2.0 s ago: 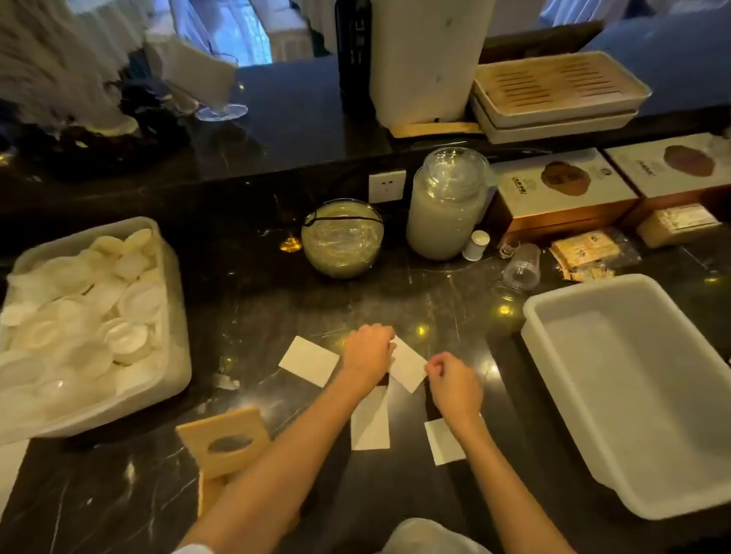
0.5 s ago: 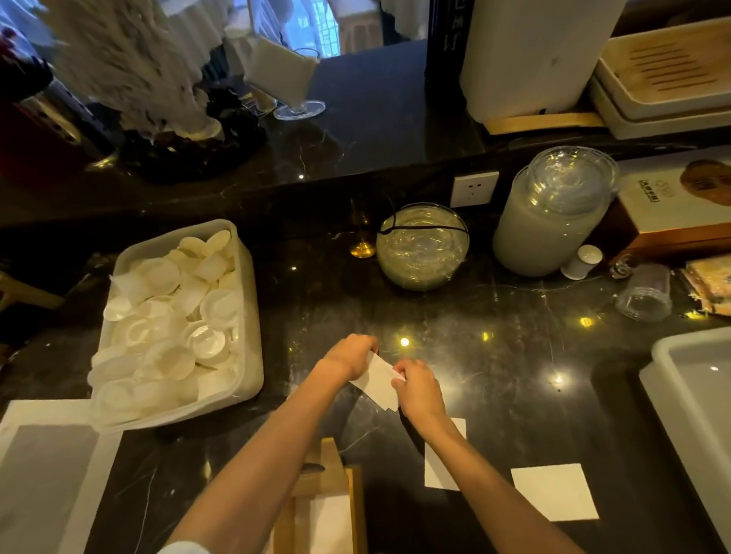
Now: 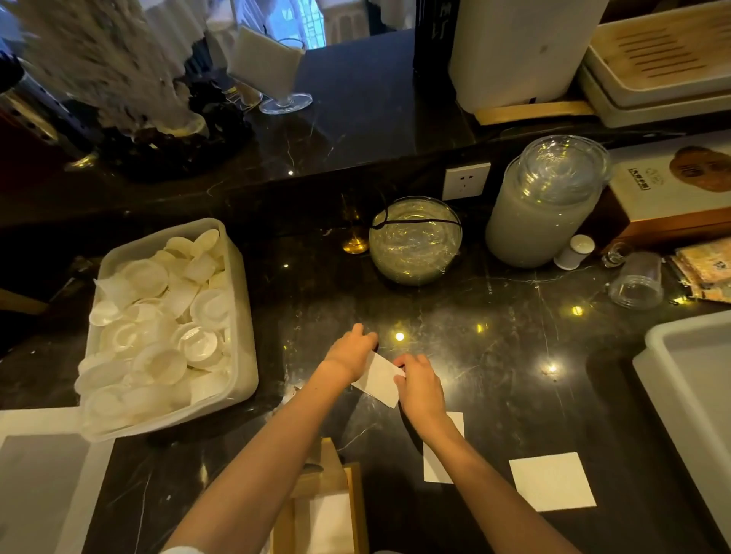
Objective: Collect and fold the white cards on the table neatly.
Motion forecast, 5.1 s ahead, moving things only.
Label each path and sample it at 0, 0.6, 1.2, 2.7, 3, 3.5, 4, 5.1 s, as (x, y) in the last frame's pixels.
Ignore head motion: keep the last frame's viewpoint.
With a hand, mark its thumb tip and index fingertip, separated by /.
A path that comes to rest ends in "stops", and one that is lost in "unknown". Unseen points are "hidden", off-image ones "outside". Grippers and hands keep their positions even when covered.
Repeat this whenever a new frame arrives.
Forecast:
white paper napkin: (380, 379) (405, 378) (457, 489) (443, 478) (439, 477) (429, 495) (431, 507) (545, 487)
left hand: (364, 365)/(370, 347) (380, 373)/(394, 360) (437, 504)/(435, 489) (434, 499)/(427, 488) (432, 504)/(421, 482) (419, 514)/(414, 493) (417, 538)/(417, 506) (508, 474)/(501, 454)
right hand: (398, 373)/(397, 362) (410, 387)/(417, 366) (485, 491)/(474, 471) (463, 506)/(462, 479) (468, 495)/(463, 477) (451, 504)/(453, 484) (451, 505)/(443, 496) (560, 486)/(564, 465)

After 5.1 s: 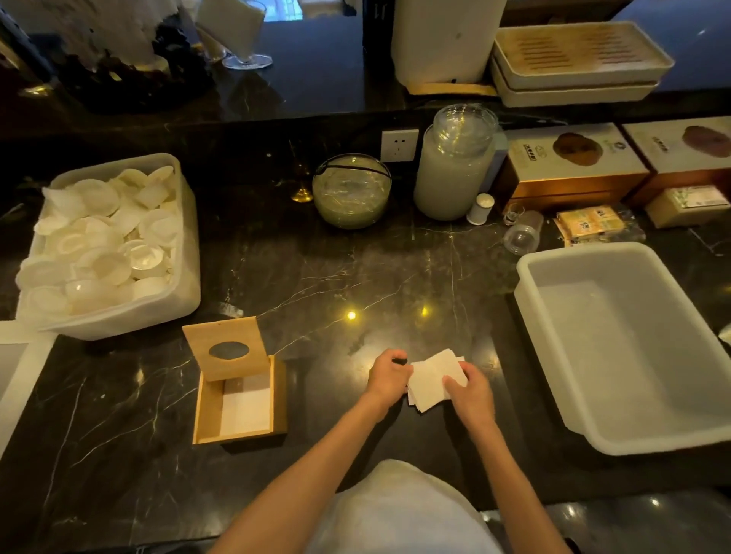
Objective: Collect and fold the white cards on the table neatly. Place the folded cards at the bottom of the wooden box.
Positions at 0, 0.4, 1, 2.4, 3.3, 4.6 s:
white paper napkin: (436, 379) (441, 379) (403, 375) (384, 390) (371, 401) (251, 388)
left hand: (407, 367)/(406, 356) (417, 372)/(412, 352) (398, 390)/(391, 362) (368, 399)/(372, 386) (353, 405)/(357, 395) (201, 429)/(208, 388)
right hand: (447, 377)/(454, 365) (453, 378)/(468, 369) (410, 379)/(412, 346) (392, 401)/(387, 370) (382, 406)/(383, 394) (236, 388)/(223, 368)

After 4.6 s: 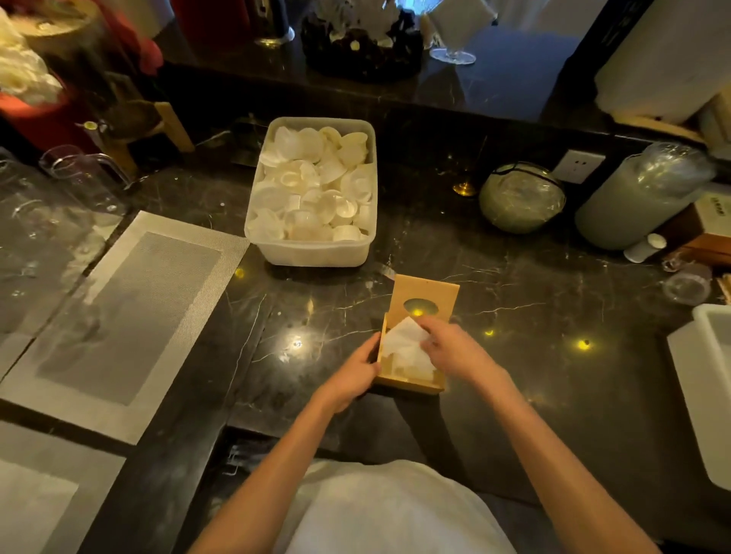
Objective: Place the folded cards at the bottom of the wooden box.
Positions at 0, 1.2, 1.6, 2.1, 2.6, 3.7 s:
white paper napkin: (408, 346) (396, 357) (398, 355) (407, 358) stops
left hand: (385, 366)/(393, 333) (380, 366)/(384, 330) (381, 367)/(386, 330) (382, 368)/(385, 330) (381, 365)/(385, 335) (391, 456)/(371, 431)
right hand: (424, 340)/(411, 320) (400, 363)/(396, 343) (383, 363)/(394, 344) (378, 392)/(388, 368) (378, 394)/(382, 370) (447, 456)/(431, 439)

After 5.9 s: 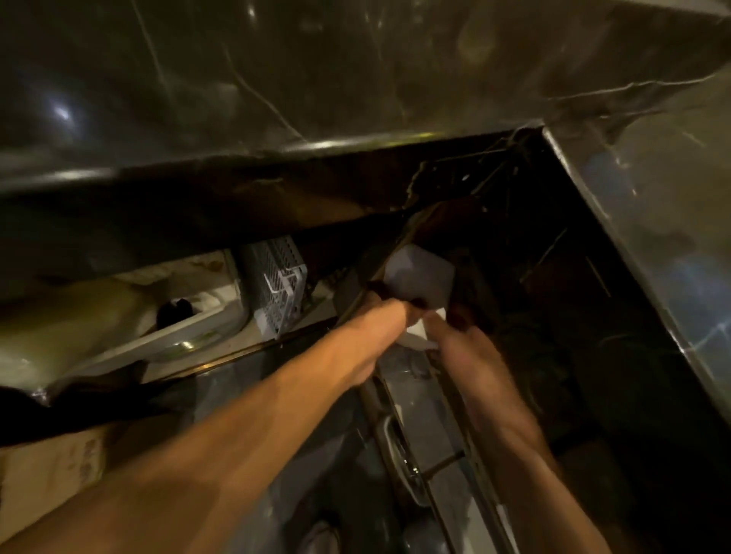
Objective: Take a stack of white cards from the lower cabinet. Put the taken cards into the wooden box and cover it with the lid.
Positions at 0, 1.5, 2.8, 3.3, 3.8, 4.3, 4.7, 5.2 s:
thick stack of white napkins: (424, 328) hidden outside outside outside hidden hidden hidden

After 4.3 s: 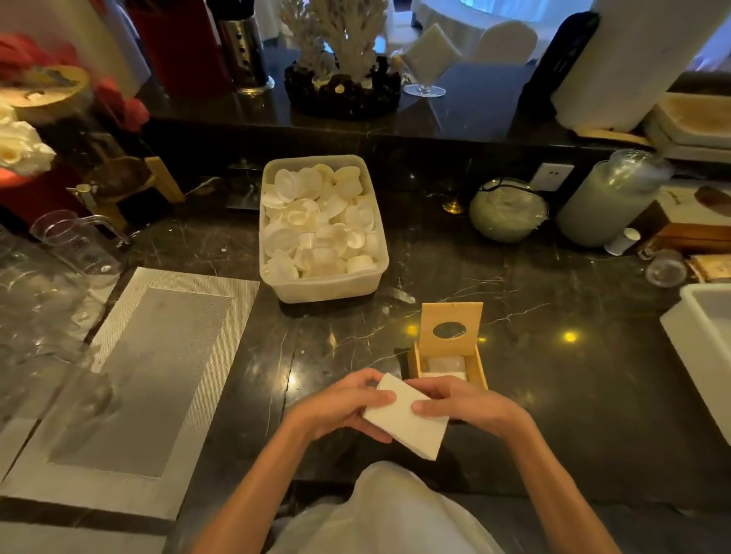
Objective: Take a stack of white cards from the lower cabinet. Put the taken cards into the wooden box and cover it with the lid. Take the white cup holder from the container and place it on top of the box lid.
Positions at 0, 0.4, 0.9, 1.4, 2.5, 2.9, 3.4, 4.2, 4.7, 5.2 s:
wooden tissue box with lid: (448, 356) (448, 356) (452, 369) (450, 368) (449, 370) (449, 369) (450, 368) (452, 376) stops
thick stack of white napkins: (407, 416) (481, 372) (468, 373) (458, 383) (454, 384) (451, 386) (463, 380) (463, 380) hidden hidden
left hand: (396, 399)/(395, 384) (416, 365)/(408, 356) (423, 400)/(415, 365) (426, 400)/(415, 367) (421, 402)/(414, 368) (422, 403)/(415, 368) (425, 384)/(409, 357) (433, 386)/(424, 343) (430, 387)/(418, 342) (431, 387)/(417, 343)
right hand: (407, 404)/(396, 384) (484, 377)/(469, 359) (463, 365)/(440, 342) (454, 372)/(428, 358) (440, 374)/(429, 367) (433, 381)/(427, 370) (465, 348)/(453, 334) (466, 371)/(464, 363) (444, 382)/(435, 373) (442, 378)/(437, 368)

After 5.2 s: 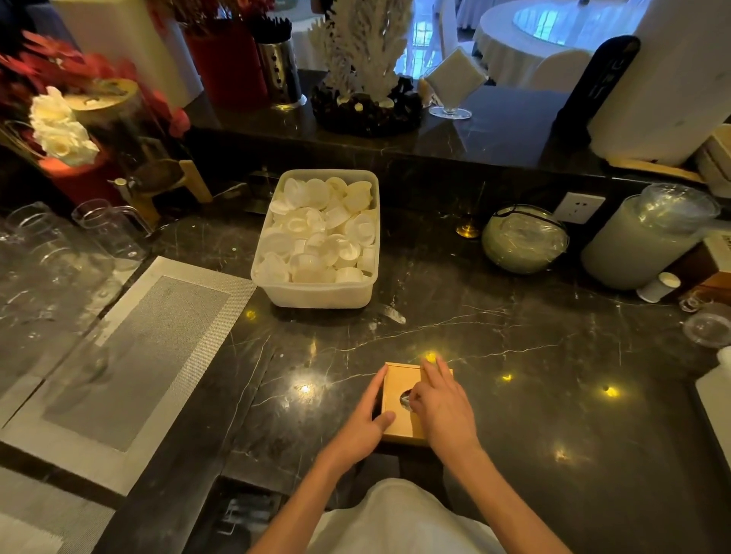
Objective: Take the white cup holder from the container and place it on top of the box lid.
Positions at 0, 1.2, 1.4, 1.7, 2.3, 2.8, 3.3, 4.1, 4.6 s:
wooden tissue box with lid: (413, 403) (419, 408) (419, 408) (419, 408) (419, 408) (419, 408) (419, 408) (419, 405) (435, 338)
left hand: (394, 413)/(387, 363) (409, 383)/(412, 388) (410, 380)/(411, 389) (410, 378)/(412, 387) (408, 380)/(408, 389) (407, 379)/(409, 389) (402, 364)/(404, 353) (381, 386)/(396, 372) (410, 315)/(430, 312)
right hand: (408, 405)/(406, 394) (426, 392)/(424, 396) (430, 387)/(425, 394) (430, 390)/(427, 397) (434, 386)/(430, 398) (428, 390)/(428, 399) (442, 374)/(430, 361) (480, 389)/(445, 382) (491, 321)/(458, 323)

